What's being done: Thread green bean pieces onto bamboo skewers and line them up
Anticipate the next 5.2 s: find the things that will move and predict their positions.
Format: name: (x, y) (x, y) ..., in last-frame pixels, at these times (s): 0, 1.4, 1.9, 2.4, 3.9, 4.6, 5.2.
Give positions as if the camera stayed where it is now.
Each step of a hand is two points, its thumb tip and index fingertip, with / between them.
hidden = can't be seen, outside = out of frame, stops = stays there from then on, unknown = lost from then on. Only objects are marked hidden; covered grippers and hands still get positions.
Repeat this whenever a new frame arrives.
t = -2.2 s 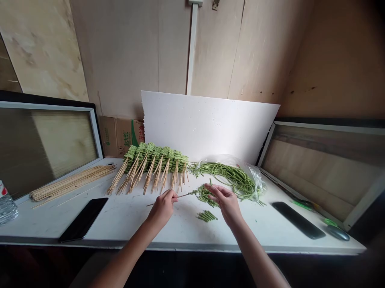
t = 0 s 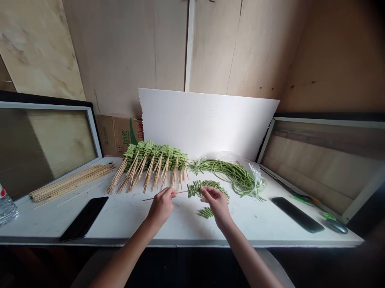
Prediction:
right hand: (201, 188)/(200, 188) (218, 184)/(216, 181) (218, 183)/(213, 184) (218, 182)/(212, 183) (216, 181)/(212, 181) (213, 183)/(211, 183) (210, 185)/(208, 184)

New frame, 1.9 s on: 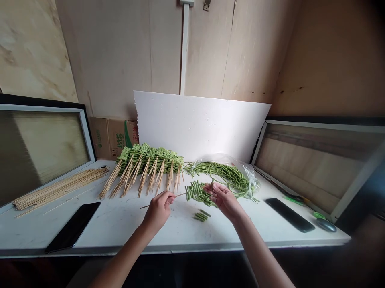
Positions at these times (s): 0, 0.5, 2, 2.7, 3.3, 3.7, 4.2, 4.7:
bamboo skewer with green bean pieces: (176, 196) (175, 196) (174, 195) (172, 196) (171, 194) (171, 195) (168, 191) (169, 193)
green bean piece: (212, 184) (212, 184) (209, 183) (207, 184) (204, 185) (198, 190) hidden hidden
left hand: (169, 198)/(175, 199) (167, 198)/(174, 200) (163, 200)/(173, 199) (160, 203)/(172, 200) (159, 201)/(171, 198) (159, 200)/(172, 198) (158, 197)/(167, 193) (162, 196)/(169, 195)
right hand: (213, 185)/(209, 186) (213, 185)/(207, 186) (211, 184)/(208, 183) (208, 186)/(206, 186) (205, 188)/(203, 187) (201, 190)/(200, 191) (203, 189)/(199, 189) (204, 215)/(210, 211)

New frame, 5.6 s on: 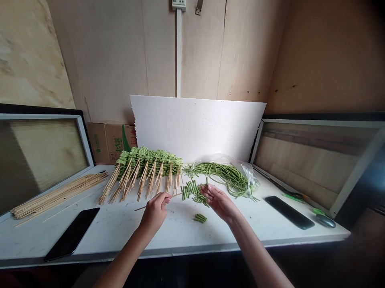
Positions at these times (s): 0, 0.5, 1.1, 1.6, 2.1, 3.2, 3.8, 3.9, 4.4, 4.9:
green bean piece: (207, 183) (206, 183) (206, 183) (204, 184) (203, 185) (202, 186) (202, 187) stops
left hand: (163, 200)/(171, 199) (162, 202)/(171, 200) (162, 202)/(171, 200) (159, 206)/(171, 202) (160, 207)/(171, 204) (158, 209)/(170, 204) (157, 209)/(170, 204) (157, 209)/(170, 205) (156, 210)/(169, 205) (155, 206)/(169, 202)
right hand: (209, 186)/(204, 186) (208, 186)/(204, 187) (207, 186)/(203, 187) (206, 186)/(202, 188) (204, 187)/(201, 189) (203, 190)/(201, 190) (203, 189)/(202, 189) (203, 189)/(201, 190) (202, 190)/(200, 190) (200, 191)/(199, 192)

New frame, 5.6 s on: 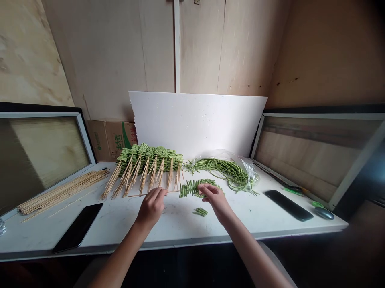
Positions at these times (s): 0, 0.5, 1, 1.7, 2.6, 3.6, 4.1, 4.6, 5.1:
bamboo skewer with green bean pieces: (169, 192) (169, 192) (162, 188) (166, 189) (170, 192) (168, 193) stops
green bean piece: (203, 210) (203, 210) (203, 210) (206, 186) (205, 184) (199, 187) (198, 186) hidden hidden
right hand: (199, 186)/(198, 189) (199, 185)/(198, 184) (199, 211)/(206, 210) (206, 185)/(204, 186) (207, 182)/(203, 183) (204, 185)/(202, 185) (200, 187)/(199, 187) (201, 205)/(200, 204) (199, 208)/(201, 206)

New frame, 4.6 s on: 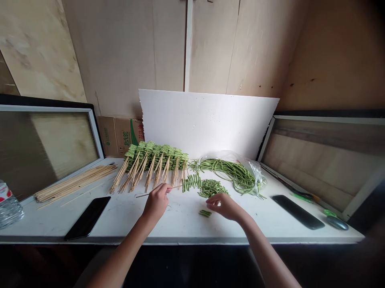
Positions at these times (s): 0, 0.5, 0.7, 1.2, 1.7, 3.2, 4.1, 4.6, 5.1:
bamboo skewer with green bean pieces: (171, 188) (172, 189) (173, 189) (175, 191) (175, 190) (173, 189) (184, 192) (175, 173) (171, 159)
green bean piece: (206, 211) (206, 206) (212, 191) (211, 184) (211, 183) (206, 187) hidden hidden hidden
left hand: (160, 195)/(171, 191) (162, 195)/(173, 191) (162, 195)/(173, 192) (164, 196)/(176, 193) (163, 197)/(176, 194) (160, 196)/(174, 192) (174, 195)/(177, 198) (165, 186)/(168, 188) (171, 165)/(170, 167)
right hand: (206, 205)/(206, 204) (204, 208)/(207, 206) (209, 191)/(210, 192) (215, 183)/(210, 184) (214, 183)/(209, 185) (208, 187)/(207, 187) (214, 183)/(212, 185) (215, 177)/(213, 180) (218, 198)/(212, 196)

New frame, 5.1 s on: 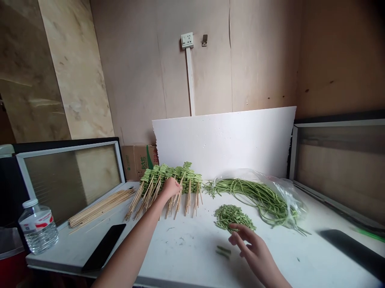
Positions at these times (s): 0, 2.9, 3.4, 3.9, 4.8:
bare bamboo skewer: hidden hidden hidden (94, 206) (190, 207)
green bean piece: (224, 250) (224, 250) (224, 250) (222, 247) (245, 200)
left hand: (182, 189)/(181, 192) (87, 225)/(83, 223) (83, 228)/(83, 227) (90, 216)/(91, 215) (181, 215)/(183, 222)

